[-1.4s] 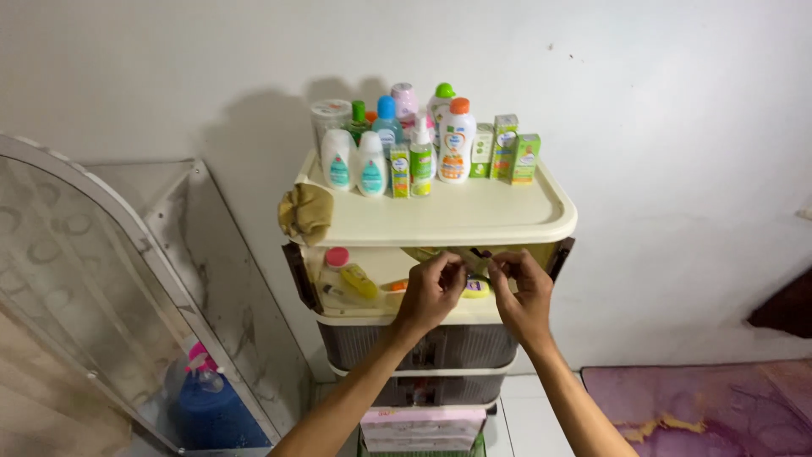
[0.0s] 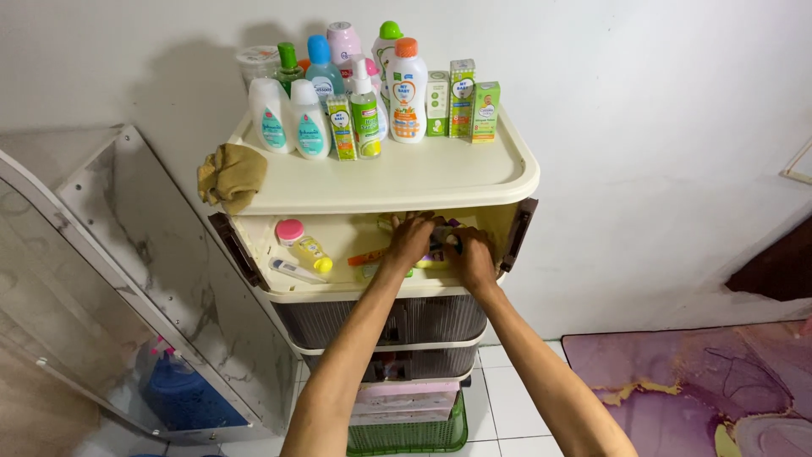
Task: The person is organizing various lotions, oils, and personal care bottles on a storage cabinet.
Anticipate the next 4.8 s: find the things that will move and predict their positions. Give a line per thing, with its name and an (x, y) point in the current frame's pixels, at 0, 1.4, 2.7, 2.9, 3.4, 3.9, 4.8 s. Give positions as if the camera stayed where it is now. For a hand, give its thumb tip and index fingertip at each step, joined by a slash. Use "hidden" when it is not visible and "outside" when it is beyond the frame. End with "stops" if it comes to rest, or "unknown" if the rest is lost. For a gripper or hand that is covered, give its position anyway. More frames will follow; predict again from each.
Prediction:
clear spray bottle with lilac label: hidden (419, 222) (391, 113) (392, 110) (383, 130) stops
small green and yellow carton: hidden hidden (373, 235) (373, 235) (373, 235) (373, 235) (395, 241)
left hand: (421, 235)/(441, 221) (426, 250)/(421, 216) (385, 150)/(383, 145) (391, 150)/(387, 144) (388, 166)/(383, 157) (388, 268)/(388, 251) (374, 244)/(390, 218)
right hand: (447, 248)/(452, 230) (413, 259)/(428, 222) (389, 152)/(400, 135) (393, 149)/(404, 131) (391, 149)/(400, 132) (405, 268)/(409, 261) (393, 254)/(408, 240)

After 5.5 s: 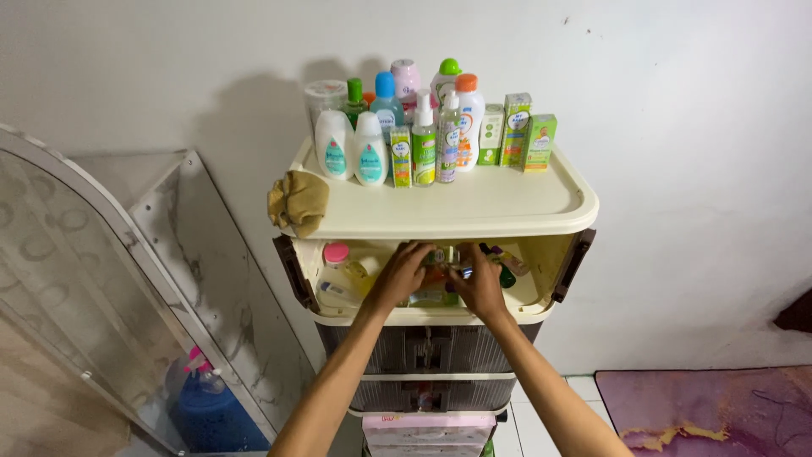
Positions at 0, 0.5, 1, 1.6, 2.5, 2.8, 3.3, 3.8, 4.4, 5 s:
small green and yellow carton: (443, 256) (471, 287) (509, 242) (500, 164) (511, 152) stops
clear oil bottle with light green cap: (431, 297) (431, 297) (431, 297) (431, 297) (431, 297) (431, 297) (431, 297) (441, 302) (441, 303) (466, 296)
left hand: (423, 269)/(434, 244) (457, 307)/(459, 276) (494, 264)/(486, 244) (485, 180)/(482, 172) (499, 179)/(488, 163) (487, 244)/(490, 230) (434, 305)/(435, 293) (432, 308)/(429, 293) (433, 314)/(432, 295) (466, 314)/(454, 292)
right hand: (446, 271)/(457, 249) (461, 306)/(473, 283) (499, 258)/(509, 228) (494, 183)/(503, 168) (503, 174)/(512, 162) (512, 243)/(514, 232) (454, 310)/(454, 290) (451, 310)/(453, 293) (446, 315)/(452, 293) (473, 311)/(477, 293)

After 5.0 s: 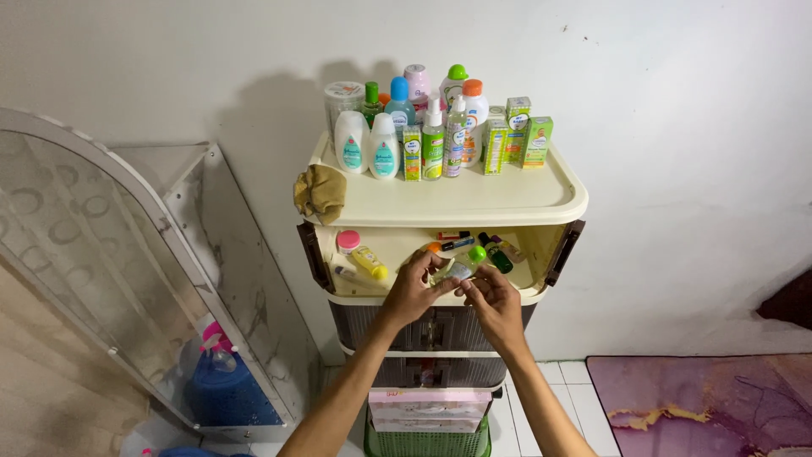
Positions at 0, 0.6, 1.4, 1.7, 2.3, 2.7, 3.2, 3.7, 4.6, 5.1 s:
clear oil bottle with light green cap: (459, 268) (527, 193) (512, 150) (509, 141) (507, 136) (515, 140) stops
dark green bottle with black cap: (496, 255) (496, 255) (496, 255) (496, 255) (496, 255) (496, 255) (496, 255) (494, 252) (484, 259) (494, 233)
left hand: (459, 285)/(449, 267) (518, 206)/(508, 196) (501, 162)/(494, 149) (498, 161)/(492, 144) (502, 162)/(496, 151) (511, 170)/(507, 157) (467, 248)/(465, 242) (455, 251)/(451, 246) (491, 259)/(485, 258) (505, 248)/(495, 228)
right hand: (466, 284)/(469, 269) (517, 217)/(528, 186) (511, 164)/(518, 160) (508, 155)/(515, 153) (508, 156)/(517, 147) (522, 166)/(530, 149) (485, 259)/(484, 248) (495, 257)/(493, 244) (488, 270)/(493, 258) (495, 259)/(505, 226)

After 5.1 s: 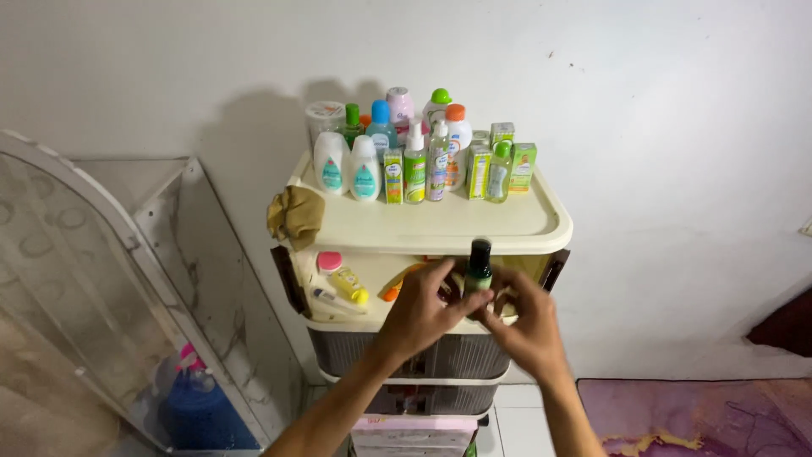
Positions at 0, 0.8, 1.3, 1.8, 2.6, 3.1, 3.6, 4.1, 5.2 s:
dark green bottle with black cap: (477, 278) (450, 186) (451, 178) (451, 175) (460, 174) stops
yellow bottle with purple cap: (458, 303) (458, 303) (458, 303) (458, 303) (458, 303) (458, 303) (458, 299) (463, 303) (530, 192)
left hand: (487, 298)/(477, 274) (464, 194)/(450, 182) (455, 196)/(446, 186) (450, 197)/(443, 190) (451, 281)/(454, 268) (438, 300)/(433, 283) (448, 307)/(447, 294) (460, 310)/(453, 297) (523, 203)/(515, 196)
right hand: (479, 305)/(489, 269) (464, 211)/(464, 200) (457, 202)/(460, 201) (454, 203)/(453, 203) (465, 289)/(469, 278) (471, 305)/(474, 291) (465, 311)/(467, 292) (467, 313)/(469, 295) (527, 211)/(539, 196)

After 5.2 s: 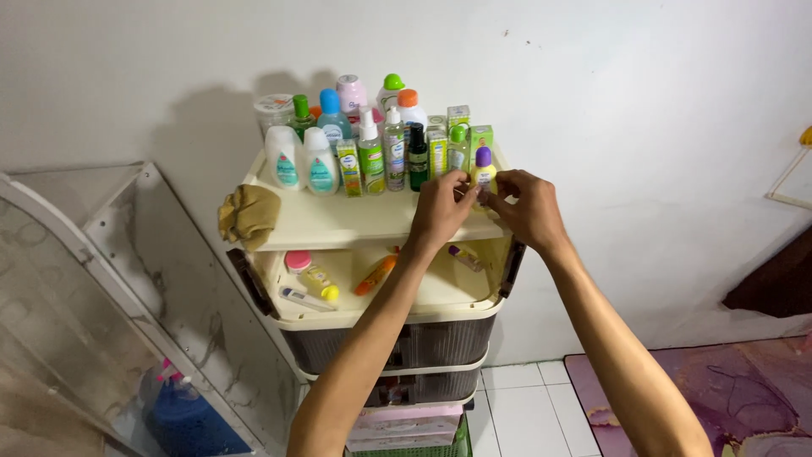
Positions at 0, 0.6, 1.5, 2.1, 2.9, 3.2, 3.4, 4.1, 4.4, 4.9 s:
small clear bottle with purple cap: (466, 258) (466, 258) hidden hidden (444, 266) (445, 278) (446, 280) (442, 195) (434, 182) (432, 172)
left hand: (479, 188)/(471, 182) (480, 183)/(473, 178) (468, 244)/(467, 236) (452, 258)/(449, 260) (444, 270)/(445, 275) (445, 278)/(442, 277) (446, 285)/(441, 277) (436, 206)/(436, 195) (431, 185)/(427, 178) (425, 177)/(423, 169)
right hand: (483, 196)/(496, 180) (484, 182)/(495, 166) (479, 253)/(480, 240) (452, 273)/(452, 256) (448, 273)/(453, 266) (449, 284)/(450, 274) (451, 290)/(450, 275) (453, 206)/(455, 188) (443, 188)/(445, 177) (439, 179)/(442, 169)

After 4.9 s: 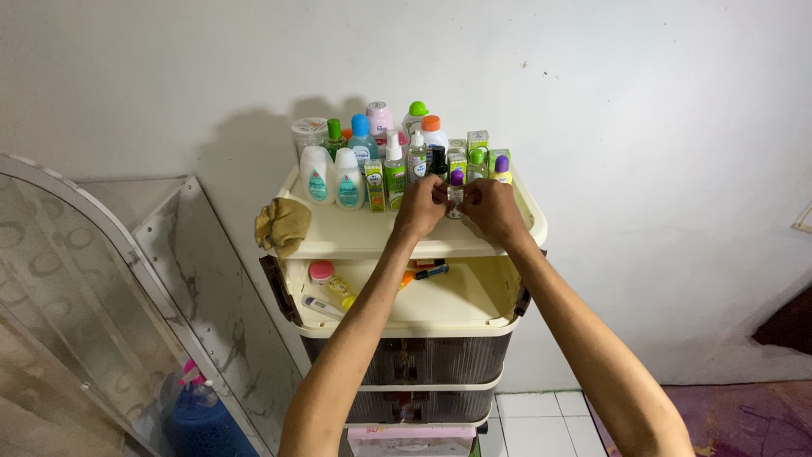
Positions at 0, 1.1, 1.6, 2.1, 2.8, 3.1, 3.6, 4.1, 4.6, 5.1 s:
slim blue vial with black cap: (431, 272) (431, 272) (440, 280) (441, 282) (442, 299) (441, 301) (443, 228) (435, 214) (433, 200) (438, 201)
left hand: (448, 200)/(446, 192) (441, 299)/(438, 297) (433, 276)/(433, 269) (427, 292)/(429, 287) (443, 296)/(437, 288) (447, 309)/(441, 295) (447, 238)/(443, 227) (434, 215)/(429, 206) (436, 206)/(426, 195) (441, 213)/(427, 198)
right hand: (462, 202)/(465, 193) (452, 311)/(450, 300) (449, 285)/(444, 276) (453, 290)/(444, 278) (442, 309)/(441, 295) (445, 319)/(442, 297) (452, 247)/(451, 224) (439, 225)/(437, 215) (435, 210)/(441, 211) (441, 215)/(452, 217)

